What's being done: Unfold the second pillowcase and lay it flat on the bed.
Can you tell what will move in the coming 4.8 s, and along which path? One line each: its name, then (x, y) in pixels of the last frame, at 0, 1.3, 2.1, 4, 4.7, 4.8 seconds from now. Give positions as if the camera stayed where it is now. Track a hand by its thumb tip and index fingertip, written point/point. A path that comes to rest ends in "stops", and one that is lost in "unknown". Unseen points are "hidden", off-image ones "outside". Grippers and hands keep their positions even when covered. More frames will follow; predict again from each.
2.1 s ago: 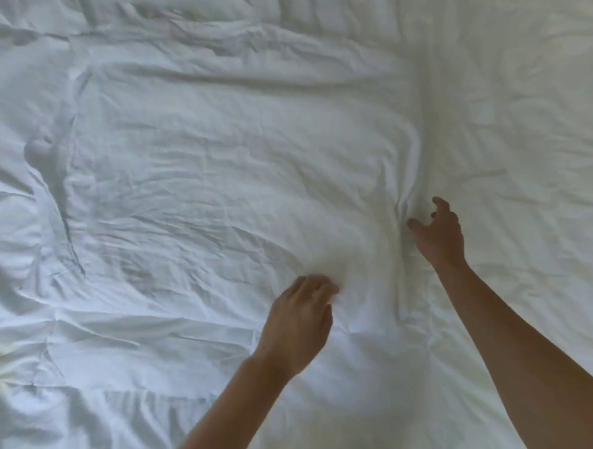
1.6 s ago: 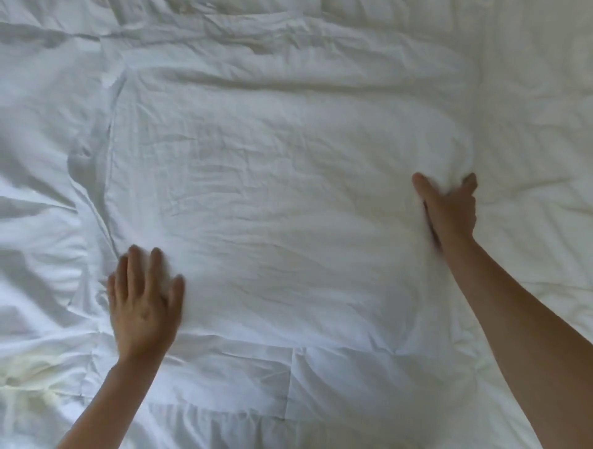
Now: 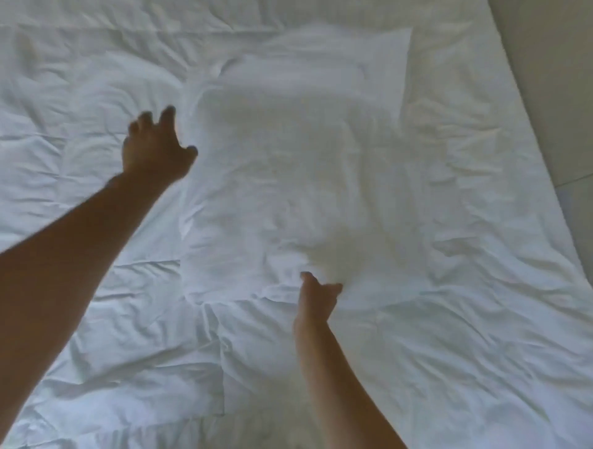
white fabric cover: (301, 171) (313, 180) (106, 158) (63, 170) (52, 136) (49, 132)
left hand: (190, 149)/(160, 113) (354, 263)/(368, 234) (95, 226)/(94, 209) outside (14, 91)/outside (23, 83)/outside
right hand: (308, 273)/(338, 283) (407, 207)/(411, 207) (45, 303)/(41, 275) (60, 185)/(78, 163) (71, 186)/(80, 161) (69, 183)/(83, 162)

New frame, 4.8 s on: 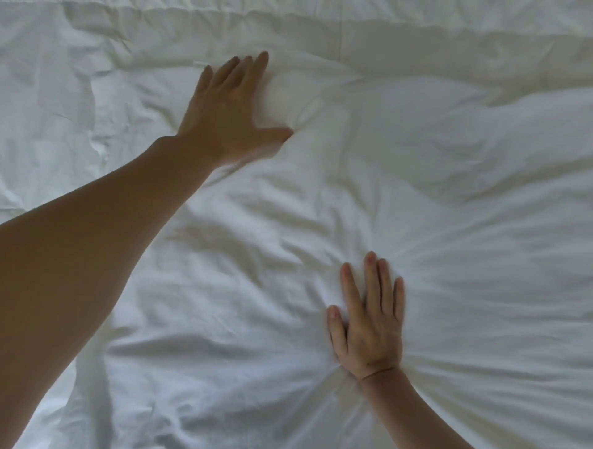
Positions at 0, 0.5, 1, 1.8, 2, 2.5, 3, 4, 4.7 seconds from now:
white fabric cover: (352, 236) (353, 250) (351, 275) (430, 363) (462, 387) (481, 377) outside hidden outside
left hand: (288, 130)/(260, 48) (284, 170)/(274, 150) (249, 375)/(272, 362) outside outside outside outside unknown
right hand: (335, 297)/(350, 260) (334, 299)/(350, 261) (353, 344)/(368, 301) outside outside outside outside unknown

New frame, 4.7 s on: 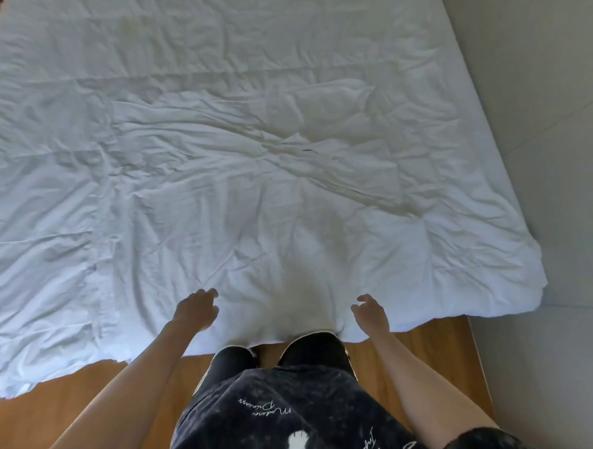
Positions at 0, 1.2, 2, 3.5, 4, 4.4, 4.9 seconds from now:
white fabric cover: (273, 213) (278, 185) (289, 177) (227, 232) (235, 232) (228, 234) (202, 237)
left hand: (213, 302)/(214, 290) (301, 208)/(299, 205) (308, 210)/(313, 182) (251, 361)/(250, 369) (215, 283)/(185, 273) (196, 331)/(198, 318) (173, 277)/(165, 271)
right hand: (355, 307)/(358, 300) (352, 159)/(352, 152) (364, 210)/(363, 200) (209, 293)/(214, 298) (219, 336)/(219, 333) (222, 273)/(217, 282) (178, 303)/(183, 304)

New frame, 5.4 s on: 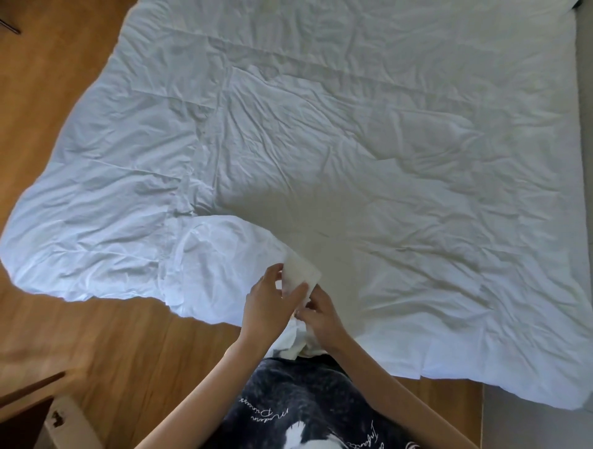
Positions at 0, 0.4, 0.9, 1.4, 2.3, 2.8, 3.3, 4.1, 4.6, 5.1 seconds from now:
white fabric cover: (320, 231) (320, 238) (312, 251) (326, 247) (333, 247) (330, 237) (322, 246) (310, 261) (324, 263) (350, 246)
left hand: (304, 281)/(284, 264) (260, 285)/(263, 301) (210, 343)/(221, 342) (250, 324)/(262, 327) (264, 256)/(278, 269) (279, 318)/(288, 311) (314, 325)/(312, 321) (165, 366)/(174, 361) (179, 360)/(191, 347) (208, 333)/(212, 330)
right hand: (291, 305)/(279, 287) (311, 269)/(321, 289) (345, 292)/(359, 315) (284, 320)/(275, 317) (282, 290)/(274, 285) (303, 283)/(293, 295) (282, 300)/(288, 300) (371, 244)/(382, 258) (473, 178)/(473, 189) (489, 173)/(485, 171)

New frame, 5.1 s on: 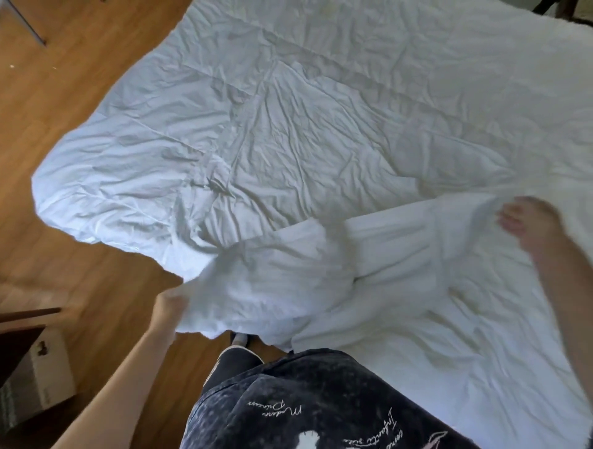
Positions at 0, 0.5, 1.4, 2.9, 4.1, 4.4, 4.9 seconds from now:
white fabric cover: (338, 245) (333, 248) (269, 220) (247, 186) (290, 187) (290, 192) (268, 189)
left hand: (184, 294)/(189, 293) (319, 376)/(325, 381) (245, 349)/(242, 352) (205, 169)/(202, 172) (246, 161)/(236, 173) (254, 155)/(251, 162) (249, 117)/(240, 129)
right hand: (499, 205)/(495, 202) (313, 299)/(322, 297) outside (197, 228)/(194, 228) (164, 241)/(170, 247) (168, 242)/(169, 245) (151, 249)/(142, 248)

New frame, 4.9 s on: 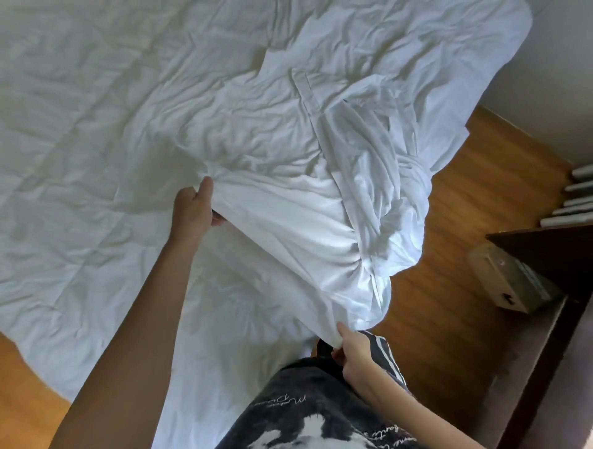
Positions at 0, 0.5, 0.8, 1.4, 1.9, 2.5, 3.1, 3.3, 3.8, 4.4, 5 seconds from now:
white fabric cover: (296, 176) (315, 178) (321, 171) (313, 165) (303, 162) (294, 164) (313, 136) (335, 112) (406, 17) (341, 85) (326, 76)
left hand: (207, 178)/(216, 196) (228, 151)/(249, 149) (245, 109)/(270, 113) (194, 201)/(210, 191) (194, 211)/(211, 208) (193, 216)/(209, 210) (209, 112)/(230, 93) (193, 23)/(215, 8) outside (320, 164)/(317, 162) (288, 161)/(299, 165)
right hand: (337, 325)/(334, 335) (337, 337)/(339, 338) (333, 340)/(334, 340) (324, 286)/(310, 297) (268, 233)/(246, 246) (270, 244)/(264, 254) (415, 184)/(418, 196) (468, 124)/(463, 130) outside (381, 150)/(369, 131) (371, 98)/(387, 114)

